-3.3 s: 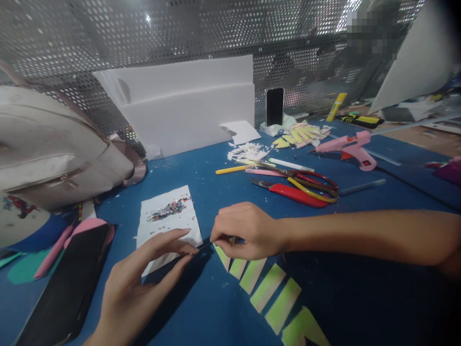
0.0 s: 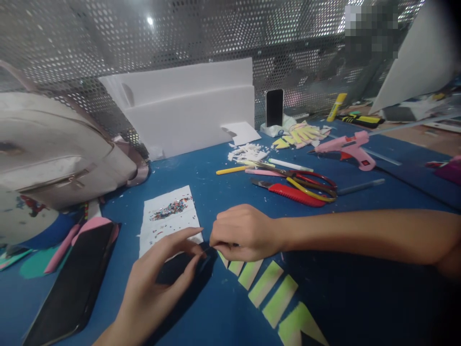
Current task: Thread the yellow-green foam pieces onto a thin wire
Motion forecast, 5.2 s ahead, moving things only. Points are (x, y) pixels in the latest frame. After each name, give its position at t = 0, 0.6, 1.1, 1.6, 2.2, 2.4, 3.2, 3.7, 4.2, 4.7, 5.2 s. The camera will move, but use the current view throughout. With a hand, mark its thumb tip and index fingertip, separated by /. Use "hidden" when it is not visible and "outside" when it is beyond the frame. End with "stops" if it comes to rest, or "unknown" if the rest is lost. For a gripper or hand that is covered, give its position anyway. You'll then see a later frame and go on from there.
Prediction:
left hand: (191, 255)/(198, 232) (201, 254)/(201, 231) (202, 268)/(208, 265) (204, 272)/(221, 278) (165, 226)/(167, 223) (158, 223)/(155, 225) (158, 228)/(153, 232) (157, 223)/(150, 223) (194, 247)/(186, 234) (201, 255)/(190, 238) (204, 256)/(190, 237)
right hand: (217, 243)/(217, 248) (213, 256)/(210, 255) (216, 251)/(214, 255) (216, 257)/(209, 260) (215, 239)/(213, 243) (215, 238)/(213, 242) (215, 240)/(213, 244) (215, 237)/(214, 243) (219, 240)/(222, 243) (221, 248)/(225, 253) (220, 246)/(224, 252)

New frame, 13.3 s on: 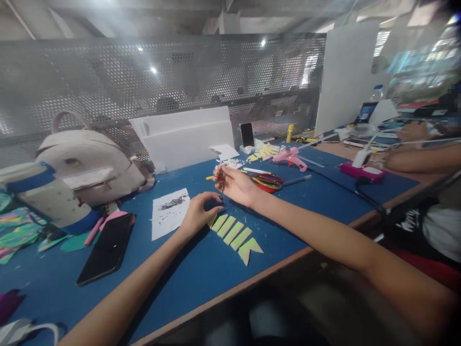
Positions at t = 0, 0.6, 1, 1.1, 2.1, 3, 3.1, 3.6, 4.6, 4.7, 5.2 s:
thin wire strung with tiny beads: (223, 196) (218, 189) (216, 190) (216, 190) (214, 203) (208, 200) (205, 202) (199, 195) (208, 195) (208, 195) (218, 176)
left hand: (224, 204)/(224, 200) (203, 193)/(203, 189) (195, 190)/(196, 186) (195, 189)/(195, 186) (202, 193)/(203, 191) (201, 189)/(201, 192) (201, 188)/(200, 191) (191, 187)/(189, 189) (195, 194)/(195, 194) (195, 194)/(196, 194) (205, 208)/(202, 201)
right hand: (220, 167)/(221, 169) (223, 167)/(225, 171) (219, 173)/(222, 177) (219, 175)/(221, 178) (209, 188)/(210, 192) (207, 206)/(212, 198) (208, 226)/(212, 207) (207, 216)/(205, 210) (204, 182)/(206, 184) (205, 180)/(205, 183) (207, 160)/(209, 165)

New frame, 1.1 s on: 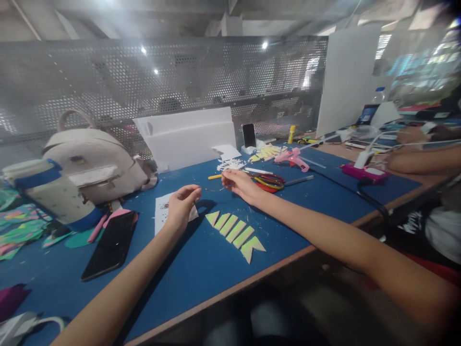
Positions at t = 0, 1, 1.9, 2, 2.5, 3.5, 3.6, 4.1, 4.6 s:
thin wire strung with tiny beads: (218, 189) (217, 201) (210, 198) (208, 200) (202, 193) (211, 194) (211, 193) (221, 174) (207, 170)
left hand: (197, 188)/(198, 185) (204, 192)/(205, 190) (204, 188)/(203, 191) (204, 187)/(203, 190) (193, 185)/(192, 187) (198, 193)/(197, 193) (198, 192)/(199, 193) (207, 207)/(204, 200) (209, 211)/(206, 206)
right hand: (221, 174)/(223, 177) (212, 187)/(213, 190) (209, 204)/(214, 196) (210, 224)/(215, 206) (209, 215)/(207, 209) (207, 180)/(208, 183) (208, 179)/(208, 182) (210, 158)/(212, 163) (194, 157)/(196, 161)

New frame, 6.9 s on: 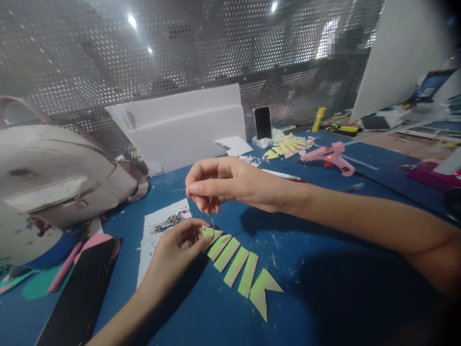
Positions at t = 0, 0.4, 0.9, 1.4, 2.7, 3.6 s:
left hand: (210, 236)/(208, 230) (211, 236)/(208, 229) (211, 237)/(209, 230) (211, 238)/(211, 230) (210, 234)/(217, 232) (210, 233)/(209, 239)
right hand: (189, 190)/(194, 198) (190, 186)/(196, 193) (192, 180)/(198, 188) (191, 181)/(197, 189) stops

